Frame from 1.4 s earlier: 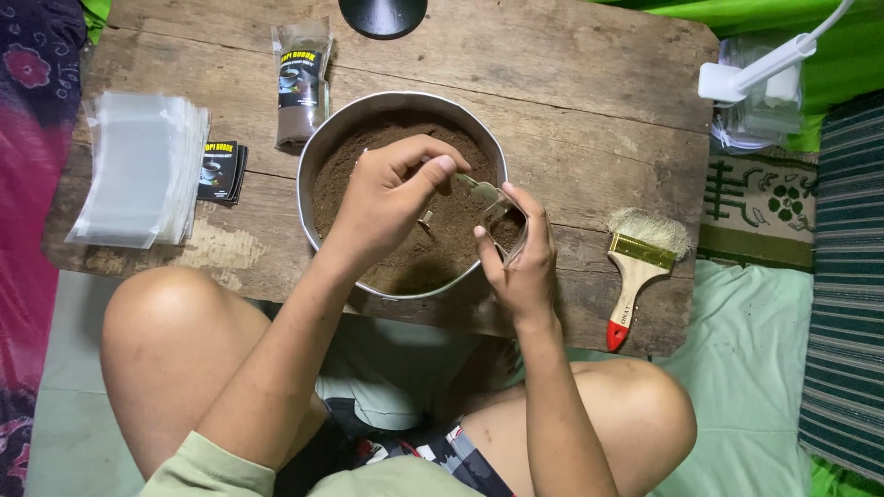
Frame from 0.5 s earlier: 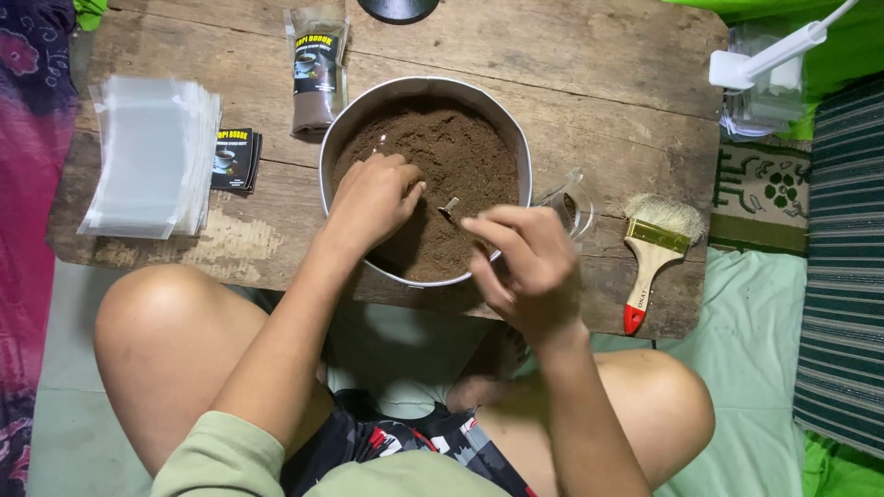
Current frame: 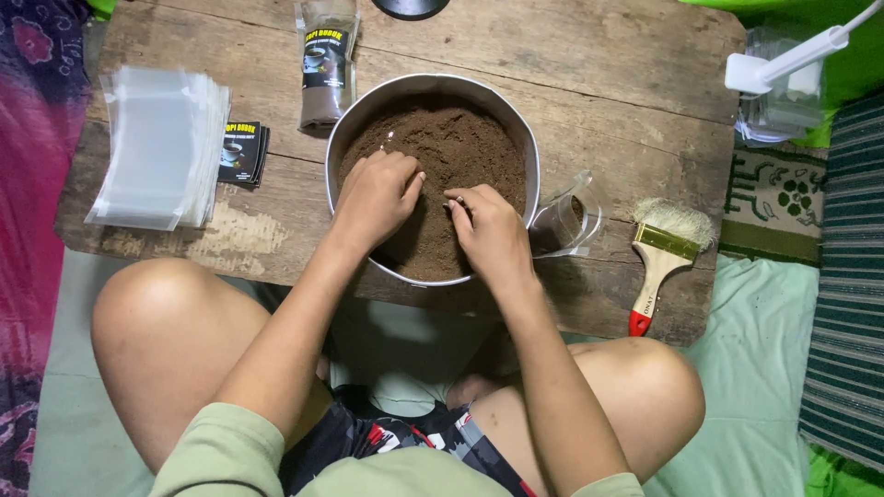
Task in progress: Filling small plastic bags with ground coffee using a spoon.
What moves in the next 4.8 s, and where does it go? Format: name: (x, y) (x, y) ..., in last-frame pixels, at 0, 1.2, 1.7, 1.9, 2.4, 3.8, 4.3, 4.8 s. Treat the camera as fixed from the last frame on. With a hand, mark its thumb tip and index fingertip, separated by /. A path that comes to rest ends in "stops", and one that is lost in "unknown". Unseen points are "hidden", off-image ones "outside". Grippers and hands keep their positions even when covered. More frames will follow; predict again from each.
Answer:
clear plastic bag of ground coffee: (564, 221) (564, 221) (564, 221) (564, 221) (564, 221) (564, 221) (564, 221) (511, 229)
small white plastic spoon: hidden (395, 211) (410, 203) (417, 200) (433, 192) (414, 200) (437, 186) (507, 225)
small white plastic spoon: (450, 204) hidden (442, 234) (445, 191) (455, 192) (450, 226) stops
left hand: (419, 177)/(415, 181) (388, 209)/(388, 207) (416, 237)/(402, 243) (420, 190)/(418, 195) (430, 192)/(434, 203) (402, 184)/(412, 195) (429, 169)/(439, 180) (508, 227)/(515, 221)
right hand: (453, 206)/(445, 195) (472, 225)/(465, 219) (447, 239)/(446, 237) (452, 192)/(449, 189) (460, 195)/(454, 189) (451, 238)/(461, 185) (552, 218)/(647, 147) (491, 217)/(503, 179)

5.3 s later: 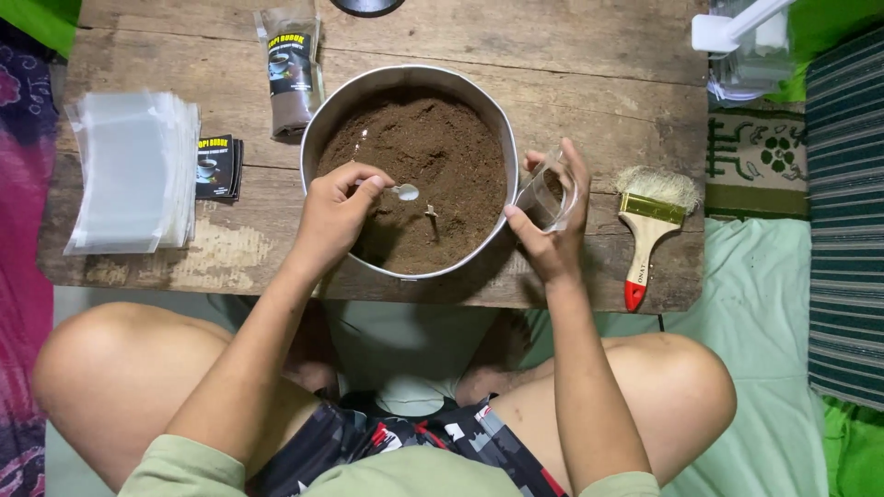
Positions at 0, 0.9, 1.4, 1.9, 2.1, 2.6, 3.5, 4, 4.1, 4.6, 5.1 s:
small white plastic spoon: (431, 213) (431, 213) (431, 215) (437, 178) (439, 164) (431, 207) (418, 204) (404, 205) (414, 195) (428, 194) (433, 208)
left hand: (380, 183)/(392, 186) (373, 179)/(380, 174) (394, 184)/(397, 179) (423, 183)/(422, 177) (414, 215)/(409, 217) (400, 205)/(402, 207) (380, 173)/(392, 184) (380, 173)/(393, 185) (380, 173)/(392, 184) (382, 171)/(395, 179) (390, 183)/(399, 195)
right hand: (503, 205)/(562, 140) (533, 235)/(644, 169) (427, 221)/(426, 184) (462, 168)/(442, 140) (449, 173)/(433, 156) (434, 214)/(424, 198) (433, 212)/(419, 190) (423, 212)/(409, 194) (433, 206)/(419, 186) (441, 205)/(429, 188) (445, 211)/(430, 195)

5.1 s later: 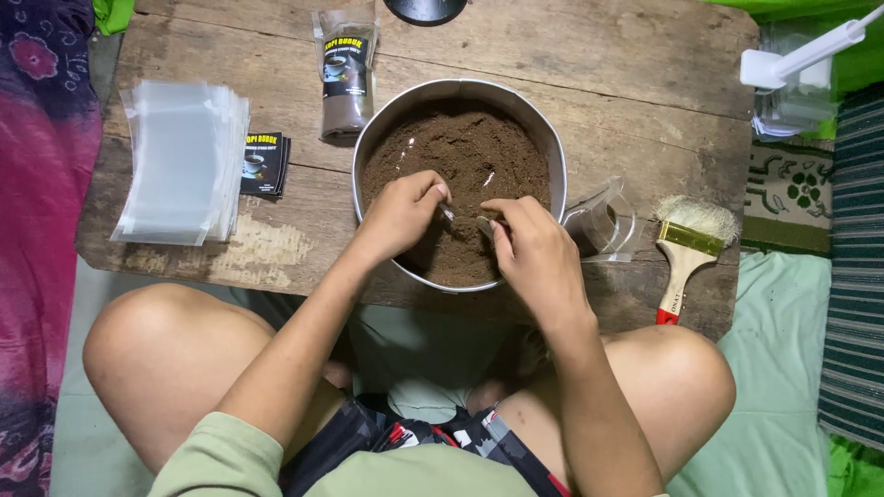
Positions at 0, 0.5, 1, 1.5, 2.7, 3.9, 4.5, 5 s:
clear plastic bag of ground coffee: (598, 224) (598, 224) (598, 224) (598, 224) (596, 223) (592, 223) (589, 220) (525, 219)
small white plastic spoon: (446, 210) (444, 206) (440, 196) (444, 172) (474, 168) (415, 193) (435, 209) (466, 188)
small white plastic spoon: (488, 222) (467, 225) (486, 224) (505, 223) stops
left hand: (442, 192)/(447, 205) (435, 183)/(444, 198) (429, 174)/(442, 190) (431, 148)/(441, 160) (449, 156)/(465, 159) (407, 196)/(413, 189) (431, 210)/(435, 209) (452, 176)/(470, 172)
right hand: (499, 227)/(486, 209) (480, 232)/(467, 214) (501, 236)/(487, 215) (582, 274)/(645, 250) (560, 225)/(640, 171) (559, 226)/(604, 181) (553, 224)/(602, 168) (502, 234)/(518, 178)

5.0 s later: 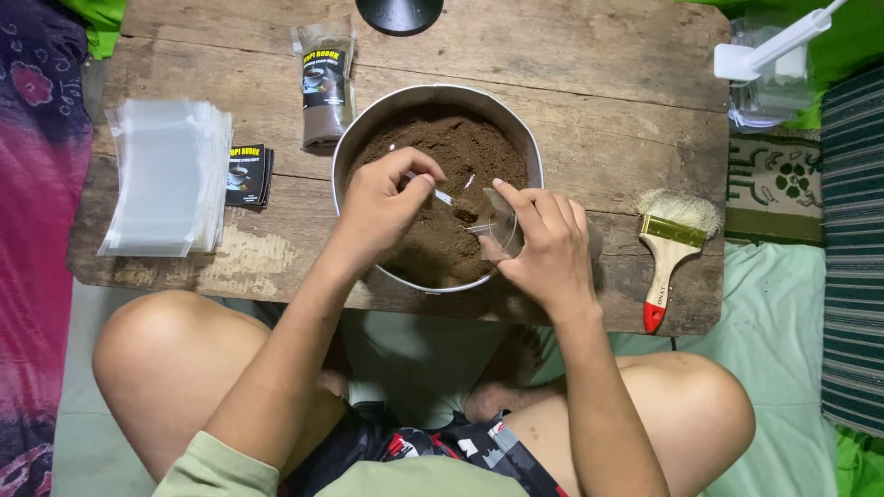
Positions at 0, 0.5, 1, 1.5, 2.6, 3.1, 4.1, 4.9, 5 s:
clear plastic bag of ground coffee: (504, 224) (564, 221) (573, 221) (565, 218) (551, 232) (579, 229) (522, 214) (582, 219) (574, 215)
small white plastic spoon: (441, 195) (466, 175) (413, 185) (418, 232) (459, 189) (405, 185) (440, 182) (440, 149) (438, 155)
left hand: (427, 184)/(444, 180) (432, 175)/(455, 170) (396, 183)/(413, 172) (413, 236)/(413, 223) (425, 185)/(439, 172) (383, 182)/(392, 169) (425, 177)/(438, 169) (407, 148)/(424, 145) (409, 153)/(424, 148)
right hand: (484, 239)/(495, 183) (527, 222)/(564, 167) (538, 228)/(592, 174) (533, 230)/(594, 168) (517, 236)/(554, 184) (539, 222)/(604, 168) (503, 230)/(527, 174) (545, 217)/(608, 165) (535, 217)/(596, 163)

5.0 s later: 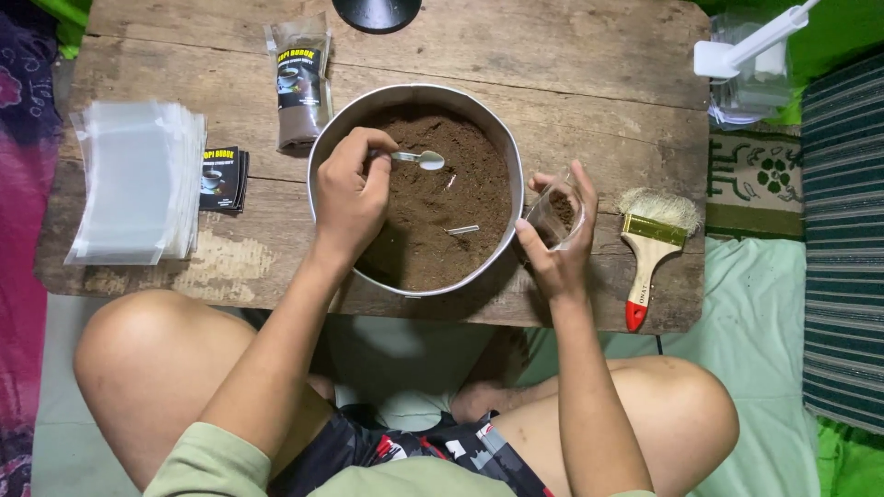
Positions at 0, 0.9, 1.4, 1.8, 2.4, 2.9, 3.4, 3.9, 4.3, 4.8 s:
clear plastic bag of ground coffee: (554, 215) (527, 208) (500, 215) (516, 200) (519, 207) (516, 205) (557, 221) stops
small white plastic spoon: (413, 157) (465, 205) (453, 191) (427, 178) (442, 193) (502, 196) (413, 172) (396, 238) (392, 235) (389, 244)
left hand: (383, 156)/(398, 151) (453, 201)/(462, 203) (431, 180)/(453, 177) (409, 171)/(424, 167) (426, 186)/(442, 186) (480, 193)/(495, 196) (385, 171)/(404, 167) (382, 236)/(384, 236) (379, 236)/(382, 236) (377, 255)/(371, 260)
right hand: (516, 217)/(575, 162) (496, 219)/(531, 167) (472, 233)/(505, 170) (486, 226)/(525, 162) (490, 228)/(524, 168) (481, 230)/(522, 163) (537, 215)/(588, 162) (528, 218)/(582, 165) (533, 209)/(580, 165) (526, 235)/(607, 151)

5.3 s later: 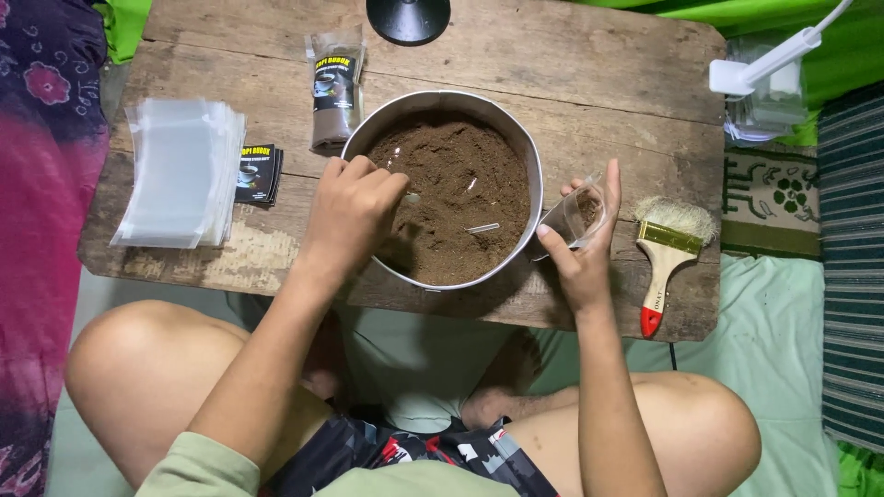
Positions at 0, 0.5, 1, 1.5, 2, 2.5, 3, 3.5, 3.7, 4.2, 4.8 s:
clear plastic bag of ground coffee: (573, 217) (541, 226) (519, 215) (530, 216) (569, 220) (576, 217) (574, 216) (571, 213) (585, 226) (587, 217) (583, 239)
small white plastic spoon: (407, 197) (449, 213) (443, 176) (516, 192) (430, 220) (423, 221) (416, 221) (415, 227) (417, 228) (423, 231) (410, 242)
left hand: (398, 183)/(402, 192) (441, 209)/(445, 206) (424, 170)/(443, 163) (486, 186)/(510, 187) (421, 215)/(421, 219) (421, 238)/(414, 238) (407, 231)/(408, 227) (419, 229)/(399, 236) (419, 224)/(397, 233) (447, 219)/(444, 214) (557, 250)/(569, 211)
right hand: (534, 227)/(616, 165) (506, 233)/(545, 179) (486, 241)/(522, 173) (495, 234)/(534, 173) (536, 218)/(587, 176) (553, 211)/(596, 169) (547, 211)/(588, 170) (543, 213)/(585, 170) (561, 212)/(625, 178) (535, 225)/(620, 183) (547, 247)/(598, 212)

